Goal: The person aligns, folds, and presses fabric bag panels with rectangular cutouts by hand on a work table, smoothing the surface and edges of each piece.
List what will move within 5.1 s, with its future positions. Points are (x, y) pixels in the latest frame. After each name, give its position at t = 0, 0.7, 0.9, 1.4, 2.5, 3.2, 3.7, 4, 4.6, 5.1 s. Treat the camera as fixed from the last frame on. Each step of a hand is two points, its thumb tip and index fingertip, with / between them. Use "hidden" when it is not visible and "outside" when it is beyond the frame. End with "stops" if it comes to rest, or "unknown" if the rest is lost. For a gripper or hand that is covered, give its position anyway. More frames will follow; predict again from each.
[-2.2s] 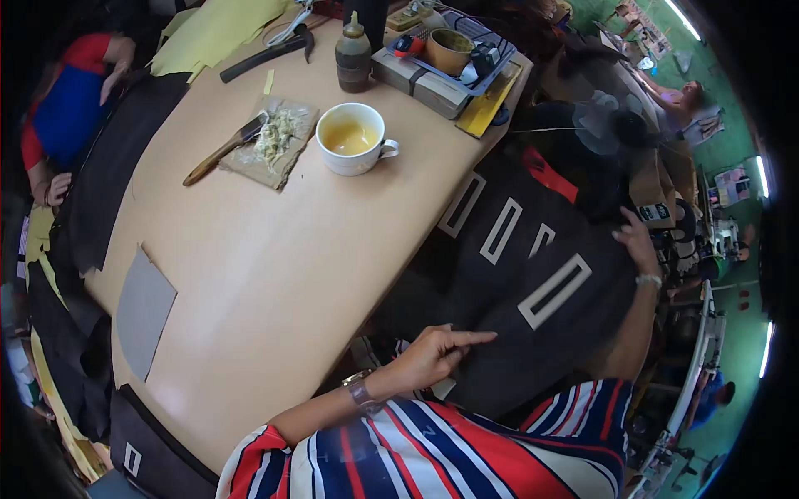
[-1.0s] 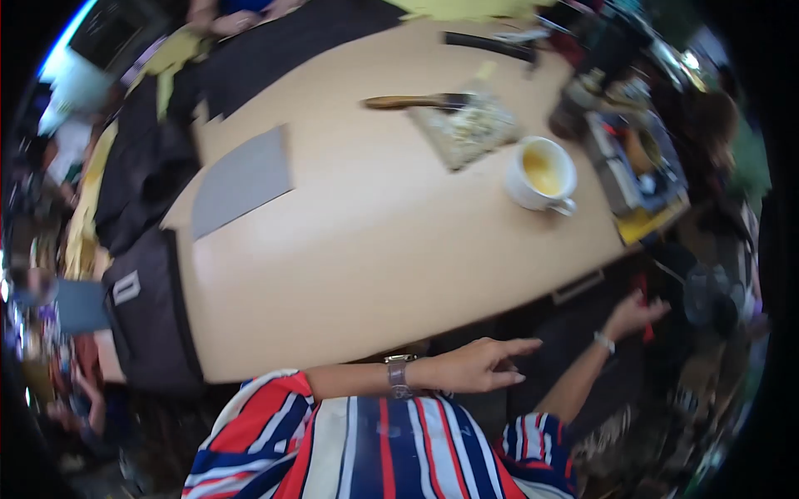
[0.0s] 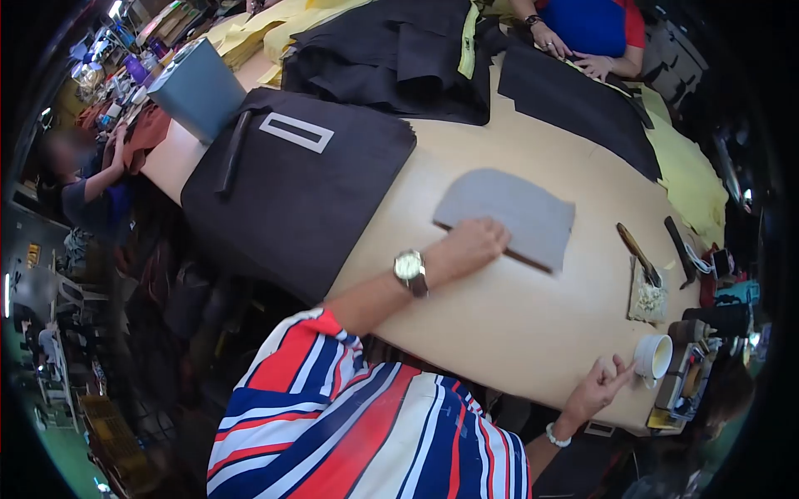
grey rounded template piece: (508, 216) (539, 222) stops
dark fabric panel with rectangular cutout: (297, 187) (293, 181) (288, 180) (280, 179) (343, 200) (480, 301) (492, 299) (494, 305) (487, 306) (488, 305)
dark-handled hammer: (232, 153) (232, 153) (232, 153) (232, 153) (228, 136) (231, 155) stops
left hand: (489, 247)/(496, 234) (369, 199)/(360, 186) (356, 190)/(351, 185) (344, 181)/(342, 183) (231, 148)/(219, 135) (467, 264)/(472, 221) (475, 301)/(485, 252) (468, 314)/(477, 252) (450, 328)/(459, 257) (476, 291)/(483, 247)
right hand: (600, 363)/(635, 357) (516, 267)/(551, 230) (486, 249)/(512, 204) (374, 182)/(396, 123) (450, 161)/(494, 131) (595, 280)/(627, 253) (579, 351)/(608, 350) (589, 353)/(625, 335) (583, 361)/(625, 342) (540, 299)/(584, 274)

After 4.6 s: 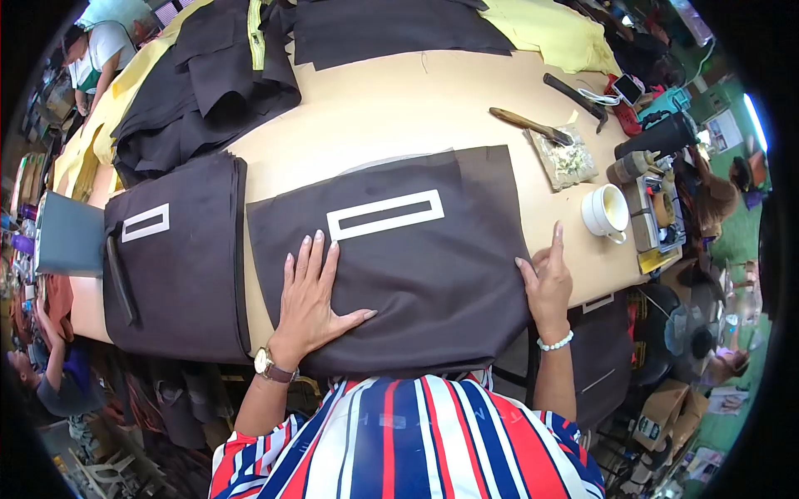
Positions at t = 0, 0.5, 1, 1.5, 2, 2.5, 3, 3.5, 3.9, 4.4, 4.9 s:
dark fabric panel with rectangular cutout: (393, 268) (396, 266) (399, 265) (413, 264) (418, 258) (416, 257) (402, 263) (390, 273) (383, 272) (377, 267) (364, 258)
left hand: (368, 311)/(332, 243) (368, 264)/(348, 220) (381, 272)/(369, 210) (415, 273)/(396, 205) (458, 240)/(462, 193) (476, 256)/(472, 199) (477, 254)/(473, 193) (446, 257)/(441, 206) (331, 199)/(320, 173) (336, 165)/(336, 160) (55, 244)/(38, 296)
right hand: (528, 261)/(562, 220) (442, 231)/(470, 181) (482, 202)/(512, 158) (496, 197)/(531, 157) (525, 200)/(559, 166) (524, 213)/(557, 173) (517, 158)/(551, 120) (454, 176)/(449, 130) (442, 161)/(428, 117) (448, 146)/(432, 103) (417, 237)/(433, 179)

